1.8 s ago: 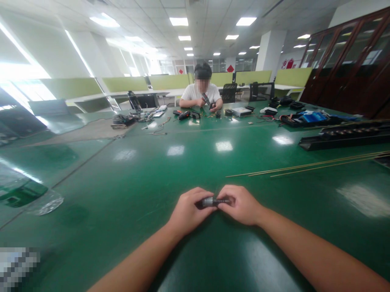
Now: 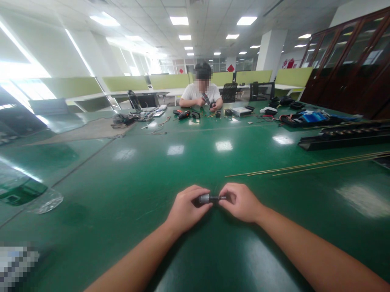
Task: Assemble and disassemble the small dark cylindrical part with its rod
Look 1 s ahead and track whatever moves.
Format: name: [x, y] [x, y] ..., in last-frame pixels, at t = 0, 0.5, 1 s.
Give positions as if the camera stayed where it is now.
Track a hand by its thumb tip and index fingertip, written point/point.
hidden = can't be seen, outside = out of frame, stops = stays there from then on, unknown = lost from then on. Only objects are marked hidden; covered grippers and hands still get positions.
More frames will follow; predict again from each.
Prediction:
left hand: [210, 203]/[212, 195] [208, 202]/[210, 193] [205, 198]/[205, 189]
right hand: [222, 202]/[222, 200] [223, 201]/[223, 200] [223, 192]/[224, 193]

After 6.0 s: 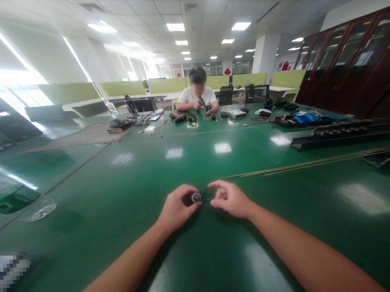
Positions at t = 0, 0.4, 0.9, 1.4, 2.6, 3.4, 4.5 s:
small dark cylindrical part with rod: [196, 197] [196, 201] [198, 203] [198, 206] [199, 207] [198, 206] [197, 205]
left hand: [200, 203]/[199, 196] [200, 207]/[200, 198] [202, 208]/[203, 197] [204, 209]/[204, 202] [207, 212]/[206, 203] [205, 211]/[204, 201] [205, 209]/[203, 200]
right hand: [212, 204]/[208, 189] [212, 211]/[207, 194] [213, 208]/[206, 196] [209, 209]/[205, 206] [210, 209]/[207, 208] [211, 209]/[210, 206] [212, 208]/[211, 204]

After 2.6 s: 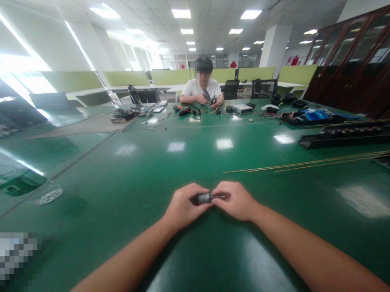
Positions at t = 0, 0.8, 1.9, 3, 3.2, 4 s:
small dark cylindrical part with rod: [205, 199] [203, 198] [202, 196] [200, 194] [199, 193] [193, 186]
left hand: [211, 204]/[210, 195] [209, 203]/[208, 193] [208, 201]/[207, 192] [205, 198]/[205, 189] [205, 197]/[204, 189] [202, 189]/[197, 183]
right hand: [214, 201]/[211, 200] [215, 201]/[213, 198] [216, 200]/[215, 197] [218, 197]/[218, 194] [217, 197]/[218, 194] [223, 178]/[223, 188]

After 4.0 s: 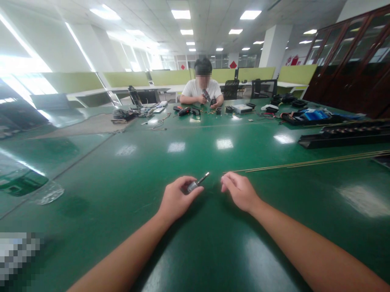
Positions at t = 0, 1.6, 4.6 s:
small dark cylindrical part with rod: [193, 186] outside [124, 204]
right hand: [223, 178]/[222, 188] [209, 201]/[213, 204] [209, 213]/[209, 208]

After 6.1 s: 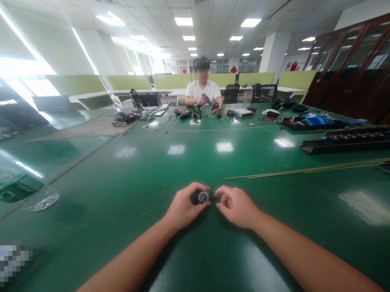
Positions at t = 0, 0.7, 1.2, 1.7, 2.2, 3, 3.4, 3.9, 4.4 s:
small dark cylindrical part with rod: [203, 197] [207, 199] [207, 200] [207, 200] [209, 203] [209, 204] [209, 203] stops
left hand: [208, 202]/[206, 193] [210, 205]/[213, 196] [211, 206]/[210, 194] [212, 206]/[210, 197] [214, 209]/[212, 201] [214, 211]/[212, 201] [214, 211]/[212, 202] [212, 209]/[212, 200] [211, 208]/[210, 199]

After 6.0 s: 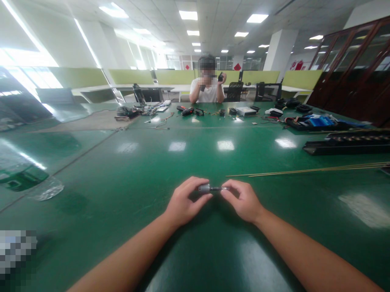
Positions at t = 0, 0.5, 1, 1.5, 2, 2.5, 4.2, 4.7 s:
small dark cylindrical part with rod: [205, 189] [205, 187] [192, 176] [175, 180] [125, 221] outside outside hidden
left hand: [210, 196]/[209, 183] [208, 193]/[207, 181] [198, 177]/[194, 173] [179, 185]/[170, 179] unknown
right hand: [223, 192]/[221, 193] [223, 190]/[222, 192] [226, 183]/[225, 191] [222, 187]/[223, 196] [218, 192]/[220, 200] [220, 193]/[223, 205] [220, 201]/[220, 200] [221, 202]/[221, 202]

